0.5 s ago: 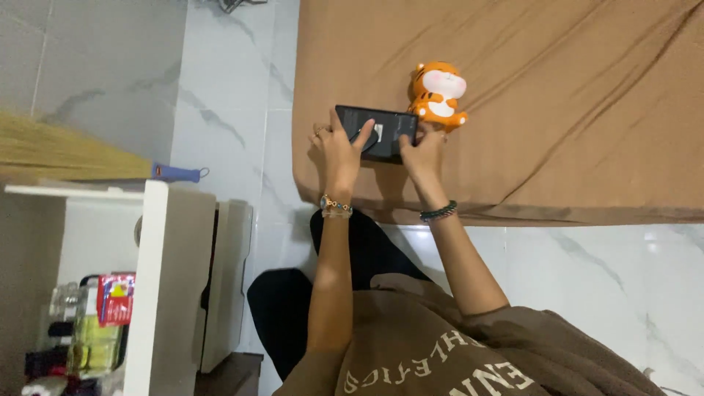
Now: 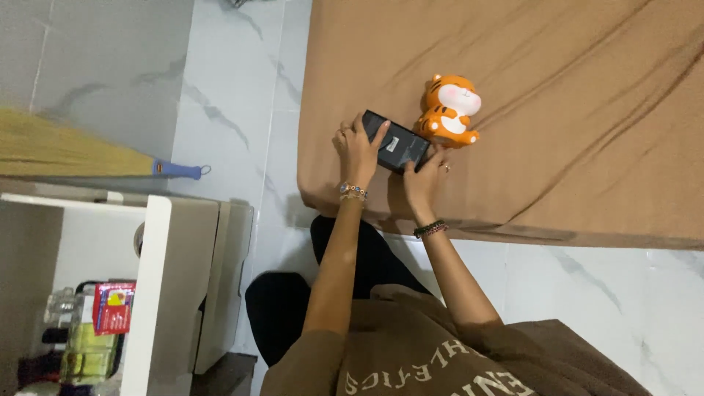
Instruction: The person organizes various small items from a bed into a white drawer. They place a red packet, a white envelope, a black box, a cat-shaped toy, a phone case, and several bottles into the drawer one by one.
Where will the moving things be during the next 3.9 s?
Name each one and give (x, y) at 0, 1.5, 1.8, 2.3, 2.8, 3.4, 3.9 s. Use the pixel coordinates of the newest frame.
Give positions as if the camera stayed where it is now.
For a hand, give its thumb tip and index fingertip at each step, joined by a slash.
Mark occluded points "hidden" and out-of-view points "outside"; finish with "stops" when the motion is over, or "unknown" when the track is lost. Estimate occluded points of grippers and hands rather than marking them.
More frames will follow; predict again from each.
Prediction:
red Salonpas packet: (114, 308) (135, 300) (77, 318) (215, 215) (390, 102) (405, 94) (405, 94)
left hand: (388, 122)/(359, 114) (66, 391)/(66, 367) (58, 380)/(29, 374) (191, 256)/(157, 229) (366, 116)/(356, 100) (324, 150)/(324, 137) (77, 358)/(75, 337)
right hand: (408, 162)/(437, 143) (119, 290)/(125, 280) (54, 301)/(69, 290) (209, 205)/(209, 191) (398, 119)/(402, 109) (353, 146)/(352, 140) (105, 328)/(113, 320)

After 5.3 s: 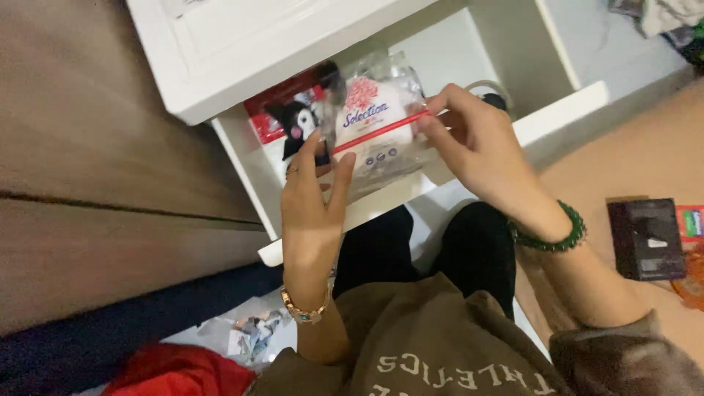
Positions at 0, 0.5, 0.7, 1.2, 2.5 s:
Selection cotton pad bag: (374, 123) (659, 160) outside outside outside
left hand: (352, 158)/(319, 134) (580, 186)/(558, 126) (682, 230)/(656, 158) outside (534, 148)/(552, 130)
right hand: (423, 121)/(424, 124) (686, 209)/(676, 211) outside outside (615, 147)/(615, 127)

